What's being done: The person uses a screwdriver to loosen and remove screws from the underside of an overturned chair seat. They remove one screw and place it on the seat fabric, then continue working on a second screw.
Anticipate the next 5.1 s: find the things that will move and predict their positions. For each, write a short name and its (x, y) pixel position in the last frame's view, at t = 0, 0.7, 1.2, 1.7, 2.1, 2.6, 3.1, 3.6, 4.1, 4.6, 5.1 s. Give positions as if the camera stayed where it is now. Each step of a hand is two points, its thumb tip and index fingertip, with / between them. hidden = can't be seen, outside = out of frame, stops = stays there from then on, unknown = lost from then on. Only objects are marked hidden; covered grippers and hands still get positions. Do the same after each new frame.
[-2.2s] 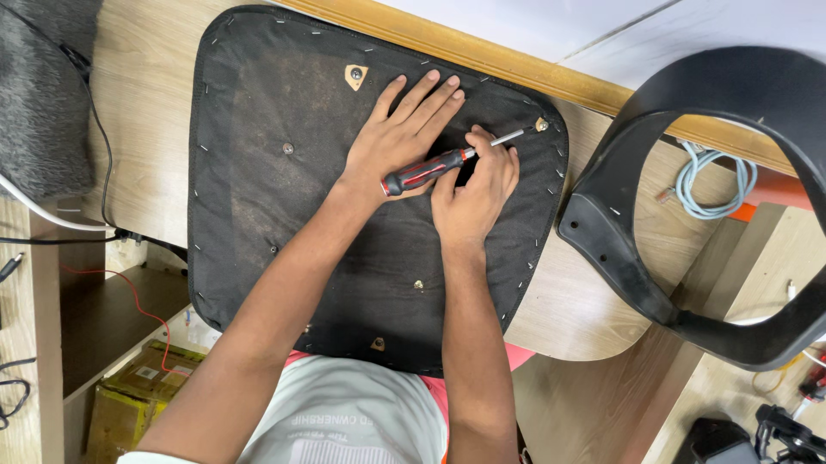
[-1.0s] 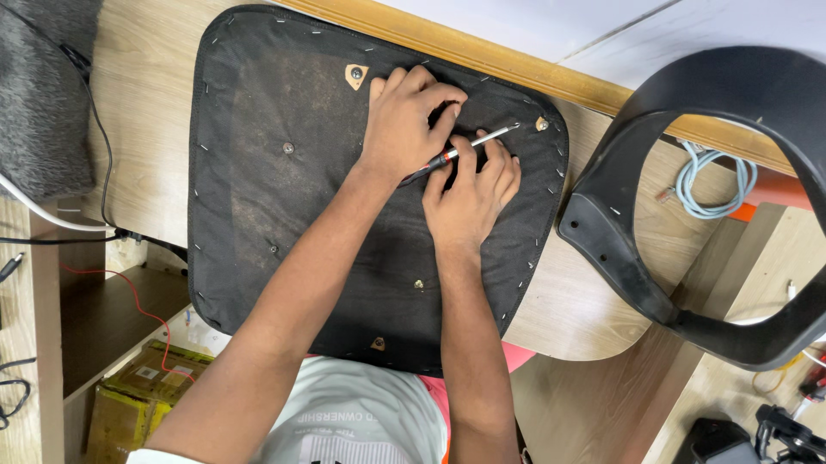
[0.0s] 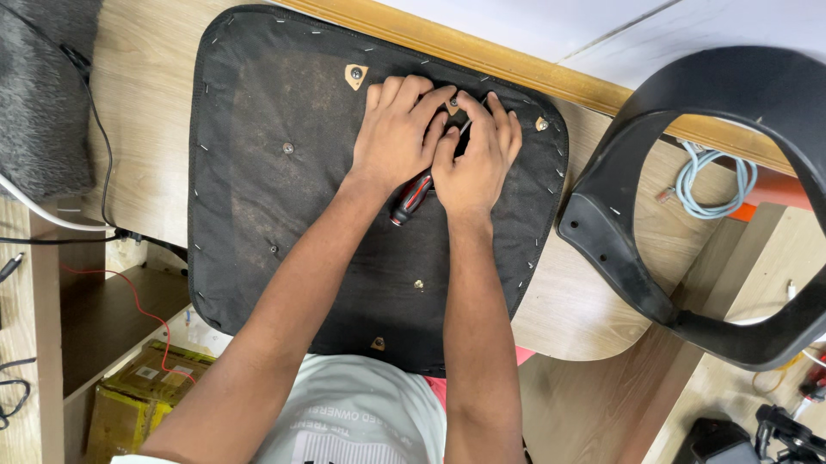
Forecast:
left hand: (444, 116)/(450, 89) (424, 149)/(431, 108) (422, 150)/(431, 110) (420, 149)/(430, 108) (421, 151)/(431, 110) (421, 151)/(430, 110) (421, 149)/(430, 110) (410, 148)/(406, 92) (409, 151)/(411, 103) (412, 150)/(416, 114) (412, 149)/(418, 115)
right hand: (456, 132)/(460, 101) (464, 154)/(460, 95) (463, 158)/(460, 89) (443, 94)/(460, 89) (448, 103)/(460, 89) (465, 113)/(463, 80) (465, 137)/(464, 85) (473, 121)/(471, 106) (465, 123)/(482, 101) (436, 112)/(460, 92) (448, 105)/(448, 92)

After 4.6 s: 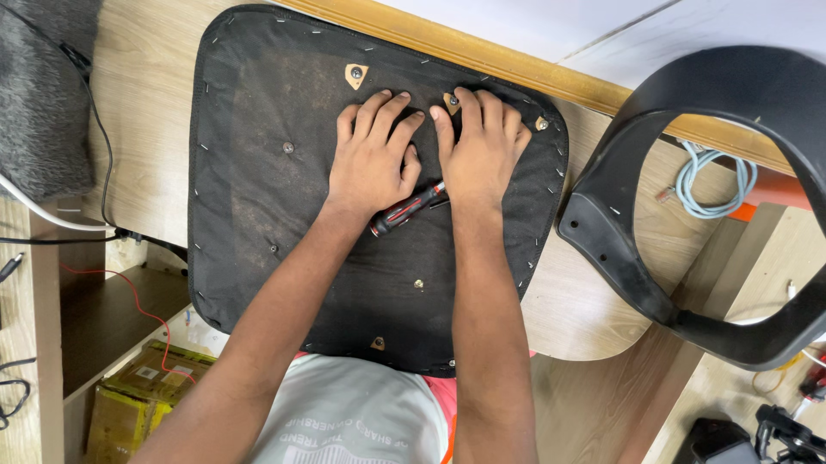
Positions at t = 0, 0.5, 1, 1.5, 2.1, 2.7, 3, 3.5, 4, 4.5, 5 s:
right hand: (437, 112)/(461, 93) (449, 105)/(449, 93) (452, 110)/(449, 88) (447, 109)/(434, 92) (433, 113)/(447, 91) (441, 114)/(441, 88) (453, 119)/(464, 84) (442, 121)/(452, 89) (441, 121)/(447, 92) (448, 113)/(466, 89) (448, 106)/(461, 89)

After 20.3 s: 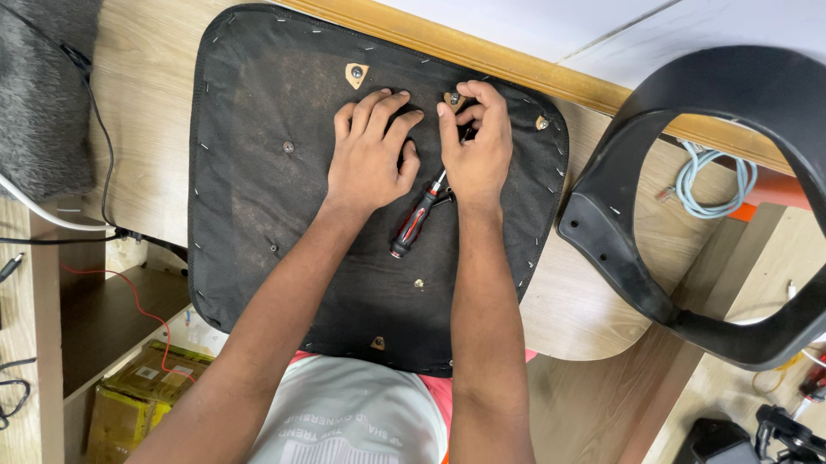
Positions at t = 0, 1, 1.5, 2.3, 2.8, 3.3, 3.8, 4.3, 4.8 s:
red and black screwdriver: (432, 191) (432, 191) (432, 191) (432, 191) (432, 191) (432, 191) (432, 191) (432, 191) (418, 202)
black screw: (454, 98) (453, 98) (453, 98) (456, 98) (457, 99) (455, 100) (464, 110) (480, 168) (465, 198)
left hand: (409, 145)/(416, 115) (409, 145)/(416, 114) (409, 145)/(416, 113) (409, 146)/(417, 114) (408, 146)/(416, 114) (409, 147)/(417, 115) (408, 146)/(415, 116) (423, 178)/(422, 142) (420, 216)/(436, 185)
right hand: (446, 107)/(471, 86) (445, 105)/(469, 81) (446, 103)/(469, 82) (448, 104)/(465, 84) (452, 104)/(468, 79) (446, 105)/(467, 81) (463, 113)/(494, 96) (471, 181)/(498, 168) (465, 209)/(485, 197)

